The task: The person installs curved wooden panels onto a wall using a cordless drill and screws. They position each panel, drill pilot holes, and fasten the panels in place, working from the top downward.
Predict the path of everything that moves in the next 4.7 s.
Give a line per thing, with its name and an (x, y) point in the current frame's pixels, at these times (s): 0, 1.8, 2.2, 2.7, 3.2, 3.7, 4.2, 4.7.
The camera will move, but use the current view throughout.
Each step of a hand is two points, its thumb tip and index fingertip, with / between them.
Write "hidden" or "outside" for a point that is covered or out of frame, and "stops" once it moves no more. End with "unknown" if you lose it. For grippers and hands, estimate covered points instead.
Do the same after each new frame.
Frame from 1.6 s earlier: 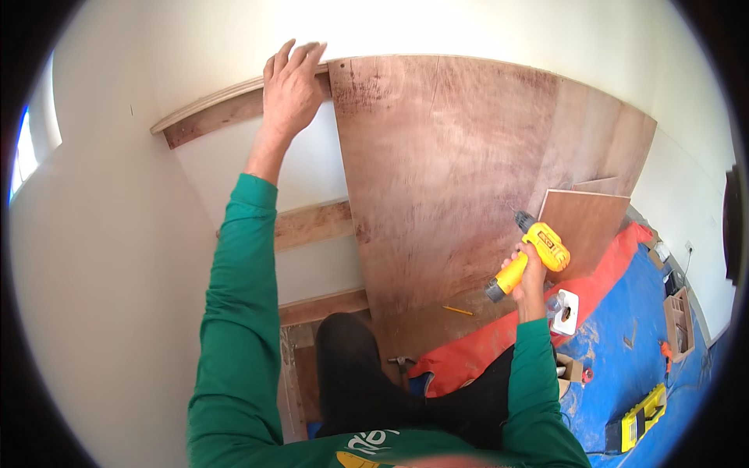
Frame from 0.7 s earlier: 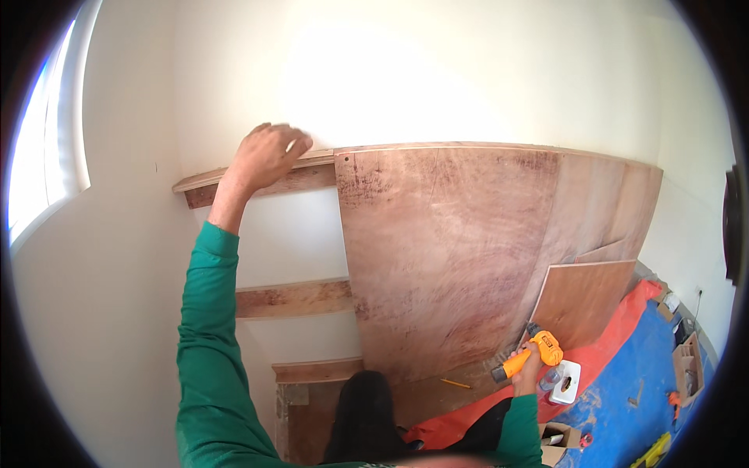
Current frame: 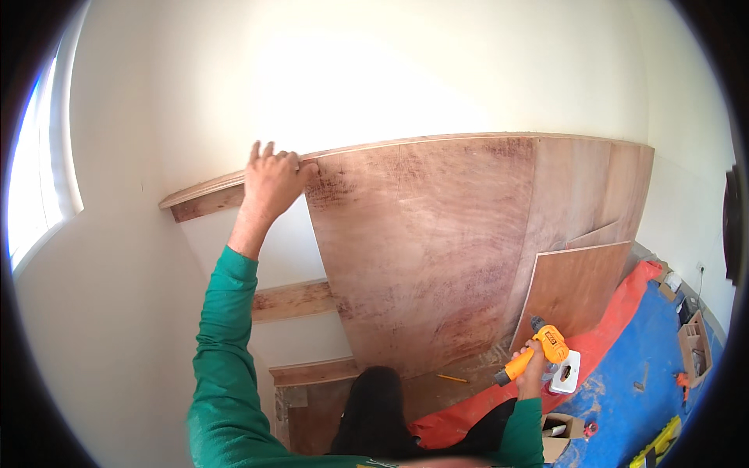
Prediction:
orange cordless drill: (548, 343) (513, 343) (505, 339) (496, 340) (477, 350) (472, 349) (516, 355) (525, 367)
left hand: (305, 173)/(291, 158) (306, 172)/(307, 156) (308, 161)/(304, 155) (308, 161)/(306, 156) (297, 156)/(303, 143) (297, 159)/(305, 144) (306, 168)/(319, 155) (286, 178)/(288, 158)
right hand: (532, 341)/(533, 342) (496, 346)/(498, 345) (487, 342)/(488, 346) (479, 347)/(481, 345) (464, 361)/(465, 358) (457, 362)/(459, 359) (508, 356)/(499, 357) (516, 370)/(508, 368)

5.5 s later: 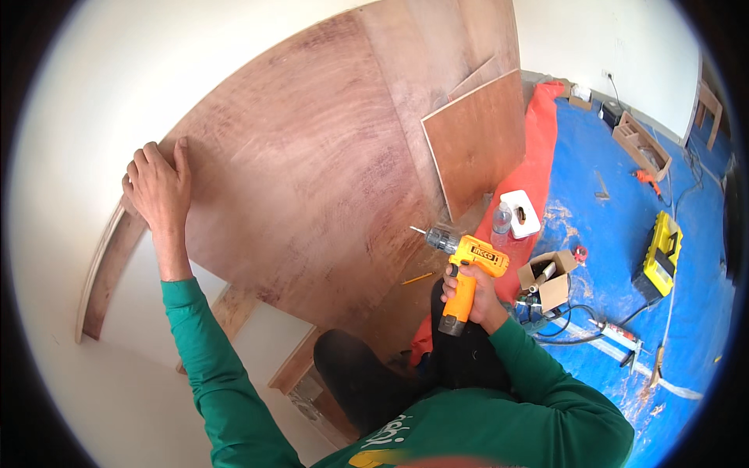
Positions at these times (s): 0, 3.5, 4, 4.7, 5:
orange cordless drill: (475, 256) (461, 280) stops
right hand: (463, 269)/(450, 271) (534, 391)/(545, 389) (533, 392)/(541, 395) (542, 266)/(540, 263) (543, 263)/(545, 257)

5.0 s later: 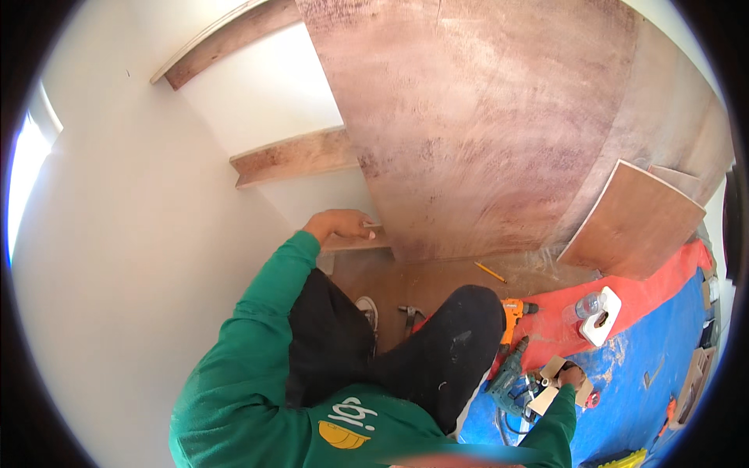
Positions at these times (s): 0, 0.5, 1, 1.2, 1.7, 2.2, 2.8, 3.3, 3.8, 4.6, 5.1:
orange cordless drill: (513, 312) (513, 312) (513, 312) (513, 312) (513, 312) (512, 312) (603, 288) (578, 250) (565, 271) hidden (720, 304)
black screw: hidden hidden (570, 361) (574, 353) (507, 313) (461, 236) (343, 79) hidden hidden hidden hidden
left hand: (373, 236)/(368, 224) (376, 237)/(371, 223) (448, 260)/(454, 246) (512, 315)/(528, 294) (505, 314)/(512, 307) (399, 254)/(404, 259) (342, 88)/(353, 88) outside outside (250, 34)/(261, 29) (292, 21)/(301, 16)
right hand: (568, 371)/(573, 368) (565, 370)/(565, 368) (585, 364)/(580, 360) (580, 358)/(575, 354) (517, 319)/(510, 319) (504, 322)/(514, 320) (574, 284)/(590, 273) (554, 231)/(558, 224) (544, 262)/(542, 260) (680, 359)/(670, 359) (681, 285)/(661, 290)

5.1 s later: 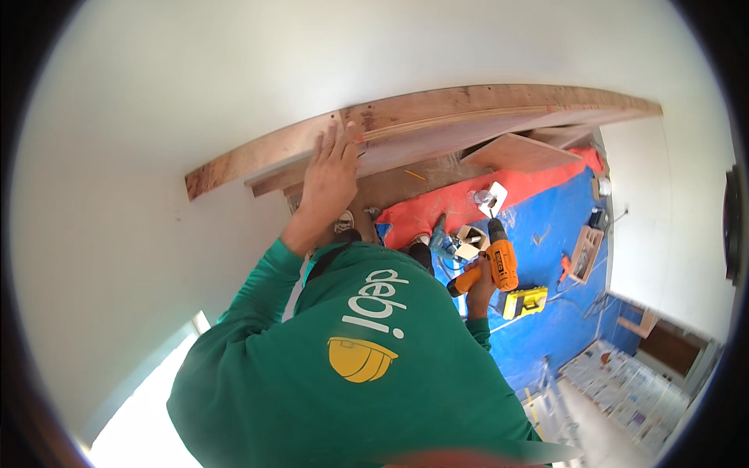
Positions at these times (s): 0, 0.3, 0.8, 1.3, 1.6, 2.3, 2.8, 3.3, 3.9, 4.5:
orange cordless drill: (501, 262) (482, 271) (488, 272) (492, 274) (497, 285) (490, 288) (532, 294) (539, 277) (548, 192) (547, 179)
black screw: hidden hidden hidden hidden hidden (480, 201) (540, 224) (563, 209) (539, 126) (532, 114)
left hand: (351, 165)/(354, 158) (339, 171)/(345, 162) (343, 171)/(345, 165) (457, 145)/(461, 137) (455, 140)/(462, 134) (480, 182)/(483, 190) (542, 213)/(541, 221) (563, 205)/(563, 212) (540, 129)/(540, 135) (534, 117)/(533, 122)
right hand: (482, 258)/(481, 253) (463, 266)/(463, 261) (469, 267)/(470, 262) (474, 268)/(474, 263) (479, 276)/(483, 271) (467, 283)/(470, 272) (515, 288)/(517, 279) (527, 268)/(530, 259) (536, 186)/(533, 181) (534, 175)/(533, 168)

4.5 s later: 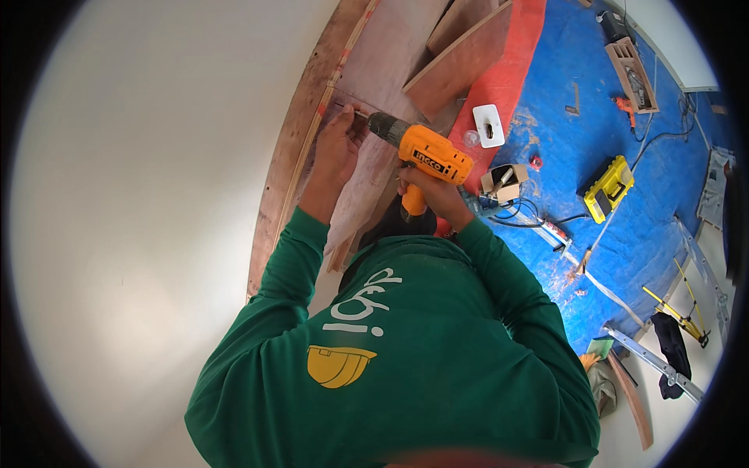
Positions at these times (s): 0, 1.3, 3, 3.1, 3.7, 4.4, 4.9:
orange cordless drill: (428, 153) (425, 150) (427, 152) (428, 151) (427, 147) (428, 162) (438, 186)
left hand: (346, 107)/(357, 107) (338, 104)/(343, 97) (341, 106)/(341, 106) (341, 107)/(341, 107) (342, 104)/(345, 104) (320, 132)/(313, 107) (319, 133)/(315, 108)
right hand: (404, 175)/(399, 163) (401, 171)/(395, 156) (402, 172)/(396, 159) (402, 173)/(396, 159) (403, 169)/(397, 159) (399, 178)/(396, 171) (416, 202)/(406, 186)

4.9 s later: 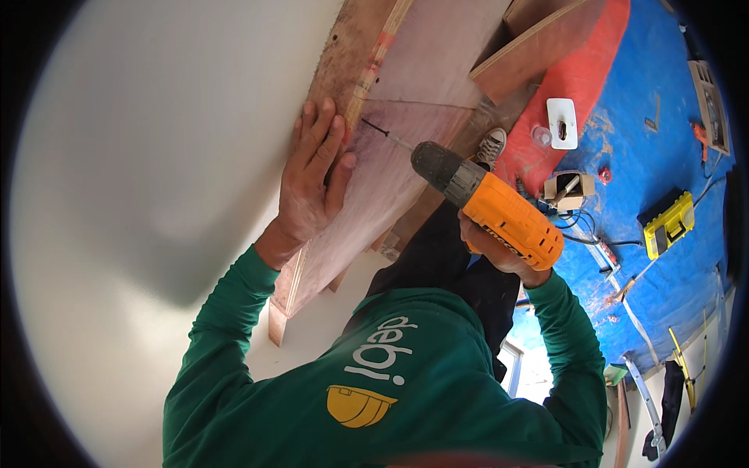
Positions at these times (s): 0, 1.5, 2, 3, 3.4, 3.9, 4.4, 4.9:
orange cordless drill: (501, 216) (487, 221) (479, 216) (508, 223) (494, 215) (480, 202) (482, 192) (482, 190)
left hand: (347, 155)/(341, 118) (372, 22)/outside (371, 22)/outside (373, 24)/outside (374, 168)/(386, 138) (414, 126)/(432, 135) (413, 115)/(435, 132) (414, 115)/(433, 131)
right hand: (471, 234)/(462, 208) (464, 220)/(463, 206) (458, 218)/(459, 196) (495, 220)/(492, 191) (461, 224)/(463, 207) (442, 216)/(443, 195) (442, 205)/(437, 189) (438, 207)/(436, 191)

